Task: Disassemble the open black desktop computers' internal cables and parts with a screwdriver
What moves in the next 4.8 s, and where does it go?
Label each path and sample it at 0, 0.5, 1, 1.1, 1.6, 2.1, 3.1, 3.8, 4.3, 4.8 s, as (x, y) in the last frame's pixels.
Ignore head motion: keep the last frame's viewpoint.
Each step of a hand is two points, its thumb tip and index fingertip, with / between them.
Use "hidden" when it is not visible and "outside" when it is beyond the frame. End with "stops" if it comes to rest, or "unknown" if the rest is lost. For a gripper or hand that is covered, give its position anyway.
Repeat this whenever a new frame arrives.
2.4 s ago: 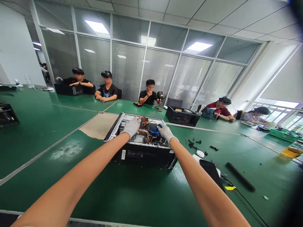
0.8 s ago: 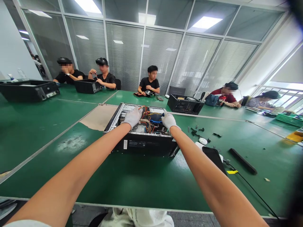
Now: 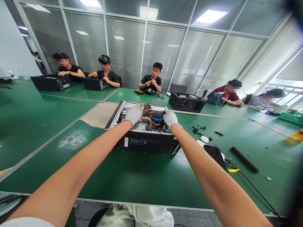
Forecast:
right hand: (165, 115)/(163, 113) (164, 115)/(162, 113) (165, 115)/(162, 113) (165, 116)/(162, 113) (164, 117)/(161, 114) (164, 115)/(162, 114) (160, 116)/(161, 115) (165, 113)/(163, 113) (164, 108)/(162, 109) (160, 112)/(160, 113)

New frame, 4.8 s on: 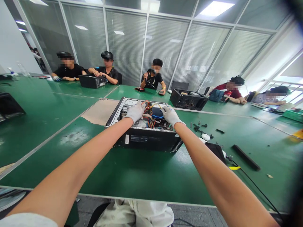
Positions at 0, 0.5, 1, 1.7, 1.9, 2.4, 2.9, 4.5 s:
black and blue cooling fan: (158, 113) (157, 113) (157, 114) (157, 115) (157, 115) (157, 115) (157, 115) (160, 123)
left hand: (145, 104)/(141, 105) (145, 104)/(142, 106) (145, 104)/(142, 105) (145, 105)/(142, 106) (145, 104)/(142, 106) (146, 105)/(142, 106) (145, 105)/(142, 106) (149, 106)/(146, 108)
right hand: (162, 109)/(161, 110) (159, 112)/(160, 110) (158, 110)/(158, 109) (160, 115)/(159, 113) (160, 117)/(159, 113) (161, 114)/(159, 112) (160, 114)/(159, 112) (153, 116)/(155, 120)

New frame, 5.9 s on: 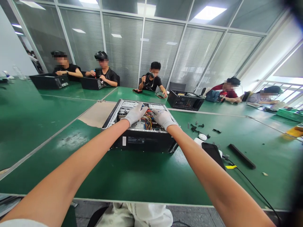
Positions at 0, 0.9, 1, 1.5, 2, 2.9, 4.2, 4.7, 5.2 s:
left hand: (146, 109)/(145, 107) (145, 108)/(144, 108) (146, 108)/(145, 107) (146, 117)/(146, 108) (147, 116)/(144, 105) (147, 119)/(144, 108) (150, 115)/(146, 110) (148, 110)/(148, 111) (149, 112)/(147, 115)

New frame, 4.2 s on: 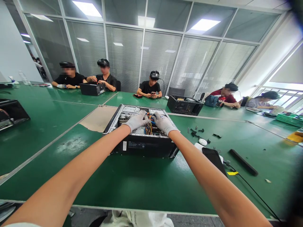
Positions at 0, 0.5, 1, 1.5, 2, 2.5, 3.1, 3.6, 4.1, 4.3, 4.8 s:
left hand: (150, 120)/(146, 115) (148, 115)/(149, 116) (149, 117)/(147, 120) (147, 120)/(146, 120) (146, 122)/(145, 119) (143, 121)/(146, 118) (147, 118)/(147, 120) (149, 124)/(146, 123) (153, 122)/(149, 125) (154, 122)/(149, 125) (150, 117)/(149, 122)

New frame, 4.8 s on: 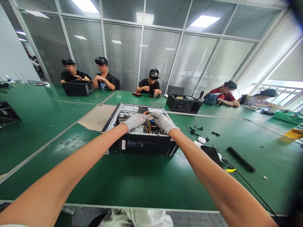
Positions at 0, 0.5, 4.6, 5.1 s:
left hand: (149, 116)/(148, 120) (149, 120)/(146, 125) (144, 121)/(147, 120) (145, 120)/(147, 122)

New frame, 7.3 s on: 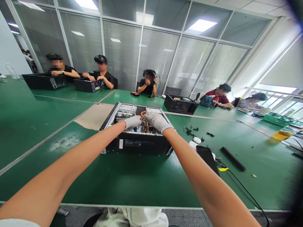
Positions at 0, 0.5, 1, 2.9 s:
left hand: (140, 124)/(140, 125) (145, 116)/(145, 120) unknown

